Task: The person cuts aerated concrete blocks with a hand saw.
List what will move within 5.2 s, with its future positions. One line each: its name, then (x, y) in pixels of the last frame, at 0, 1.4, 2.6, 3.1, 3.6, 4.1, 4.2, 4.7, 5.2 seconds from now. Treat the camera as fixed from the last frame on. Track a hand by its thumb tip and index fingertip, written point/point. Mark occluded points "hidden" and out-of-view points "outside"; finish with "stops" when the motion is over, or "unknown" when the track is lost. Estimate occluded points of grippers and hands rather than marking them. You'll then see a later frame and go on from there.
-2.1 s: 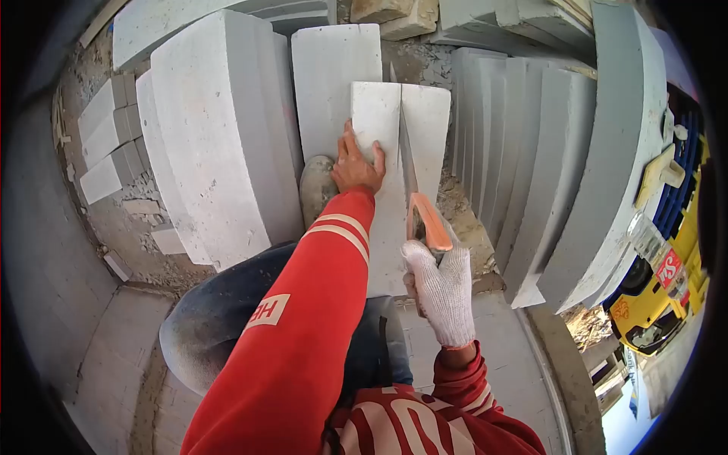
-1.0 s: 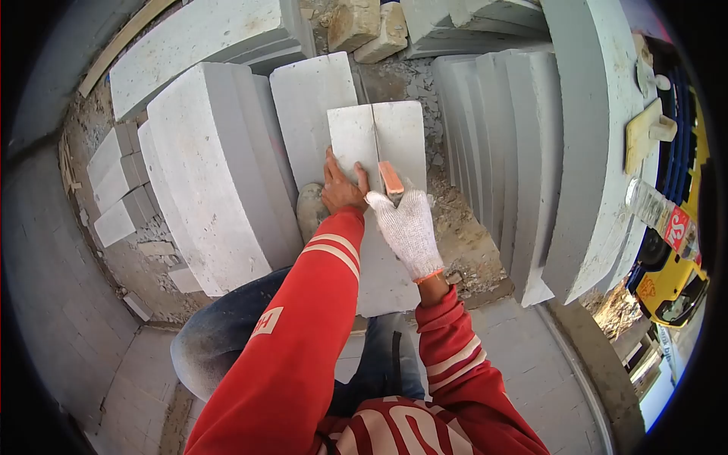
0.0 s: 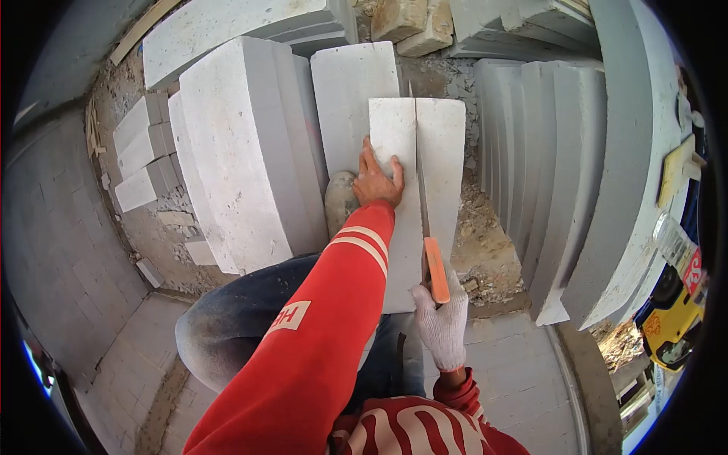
hand saw with orange handle: (427, 225) (427, 213) (424, 196) (426, 186) (417, 136) (418, 160) (421, 202) (426, 163) (424, 162)
right hand: (420, 274)/(428, 248) (427, 265)/(433, 260) (416, 256)/(424, 242) (414, 235)/(425, 230) (415, 164)/(412, 168) (415, 190)/(420, 210) (422, 235)/(425, 257) (412, 197)/(422, 164) (404, 192)/(411, 167)

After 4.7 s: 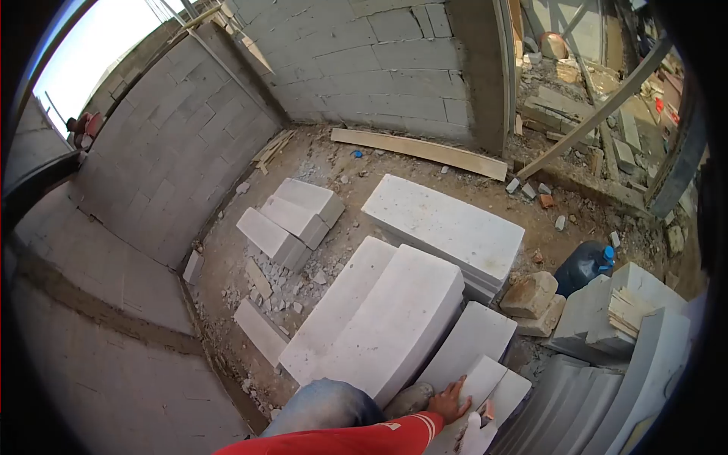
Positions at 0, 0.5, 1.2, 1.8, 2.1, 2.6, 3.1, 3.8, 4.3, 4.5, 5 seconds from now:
hand saw with orange handle: (488, 407) (485, 407) (471, 431) (484, 406) (455, 446) (449, 445) (467, 425) (495, 391) (497, 385) (486, 412) (492, 406)
right hand: (466, 422)/(484, 407) (460, 418)/(474, 406) (449, 452)/(452, 452) (463, 424)/(465, 429) outside outside (439, 454)/(456, 446) (484, 402)/(477, 417) (494, 391)/(484, 399) (486, 427)/(473, 430) (483, 414)/(478, 423)

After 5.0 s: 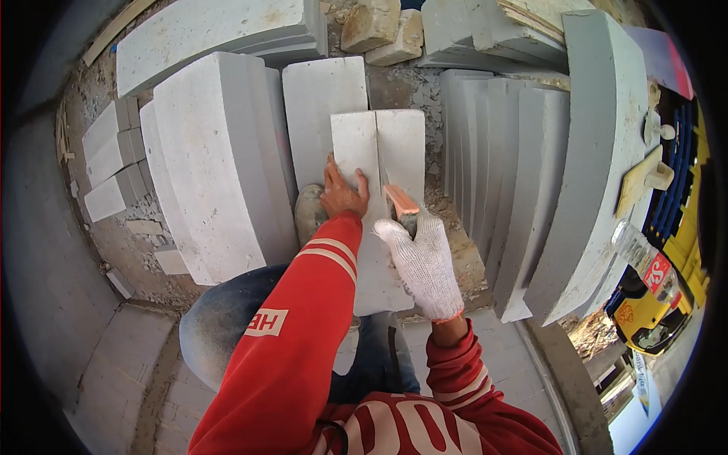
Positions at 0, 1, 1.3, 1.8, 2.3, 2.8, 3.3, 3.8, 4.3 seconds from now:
hand saw with orange handle: (389, 188) (385, 152) (387, 188) (382, 170) (380, 163) (377, 179) (383, 206) (389, 230) (382, 173)
right hand: (381, 211)/(389, 217) (373, 174)/(378, 193) (380, 217)/(385, 211) (374, 208)/(380, 208) (370, 180)/(374, 199) (375, 205)/(382, 214) (376, 240)/(385, 235) (385, 268)/(388, 267) (367, 181)/(376, 199)

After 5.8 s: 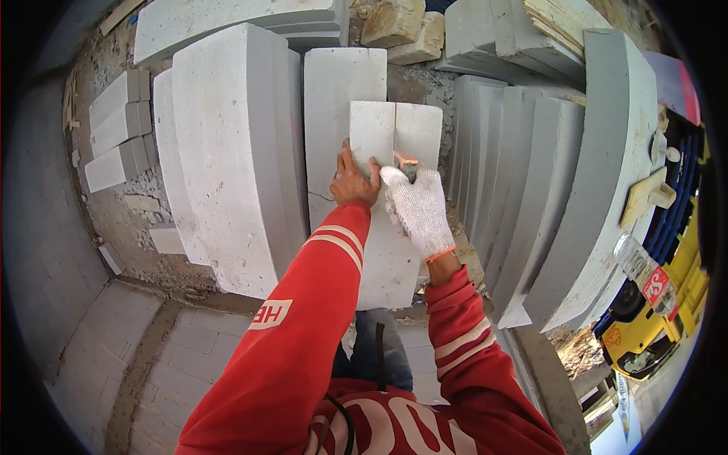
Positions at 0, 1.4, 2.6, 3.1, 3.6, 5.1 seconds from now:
hand saw with orange handle: (399, 156) (393, 157) (405, 187) (406, 201) (401, 179) (398, 212)
right hand: (386, 182)/(393, 193) (396, 167)/(395, 169) (389, 218)/(403, 219) (387, 232)/(401, 216) (381, 203)/(392, 202) (382, 275)/(398, 254)

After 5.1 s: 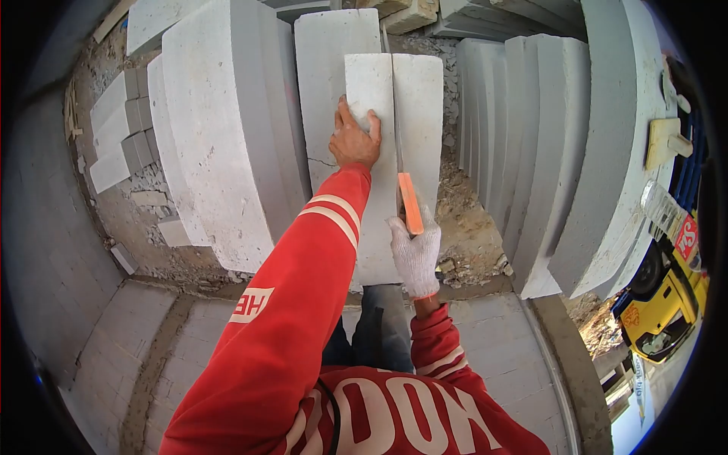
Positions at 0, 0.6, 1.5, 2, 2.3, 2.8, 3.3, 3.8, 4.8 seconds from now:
hand saw with orange handle: (402, 165) (407, 216) (398, 199) (399, 183) (403, 216) (402, 188) (403, 198) (402, 171) (401, 155)
left hand: (370, 112)/(342, 97) (367, 141)/(341, 121) stops
right hand: (389, 236)/(406, 213) (395, 274)/(404, 263) (390, 251)/(398, 238) (385, 242)/(395, 232) (395, 261)/(410, 240) (392, 249)/(408, 224) (399, 256)/(405, 239) (385, 236)/(404, 215) (388, 222)/(400, 209)

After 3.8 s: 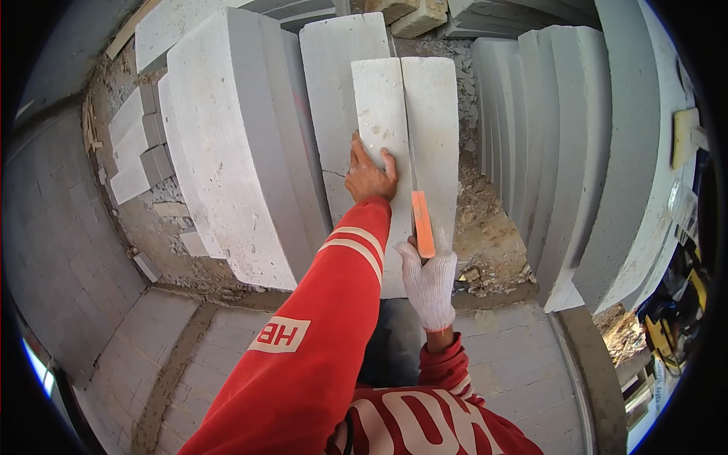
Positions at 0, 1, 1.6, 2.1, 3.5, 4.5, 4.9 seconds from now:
hand saw with orange handle: (415, 182) (413, 165) (418, 202) (420, 212) (408, 147) (418, 190) (413, 147)
right hand: (398, 251)/(418, 228) (401, 236)/(414, 222) (408, 273)/(415, 269) (409, 282)/(421, 268) (397, 203)/(409, 194) (415, 269)/(421, 248) (406, 204)/(419, 205)

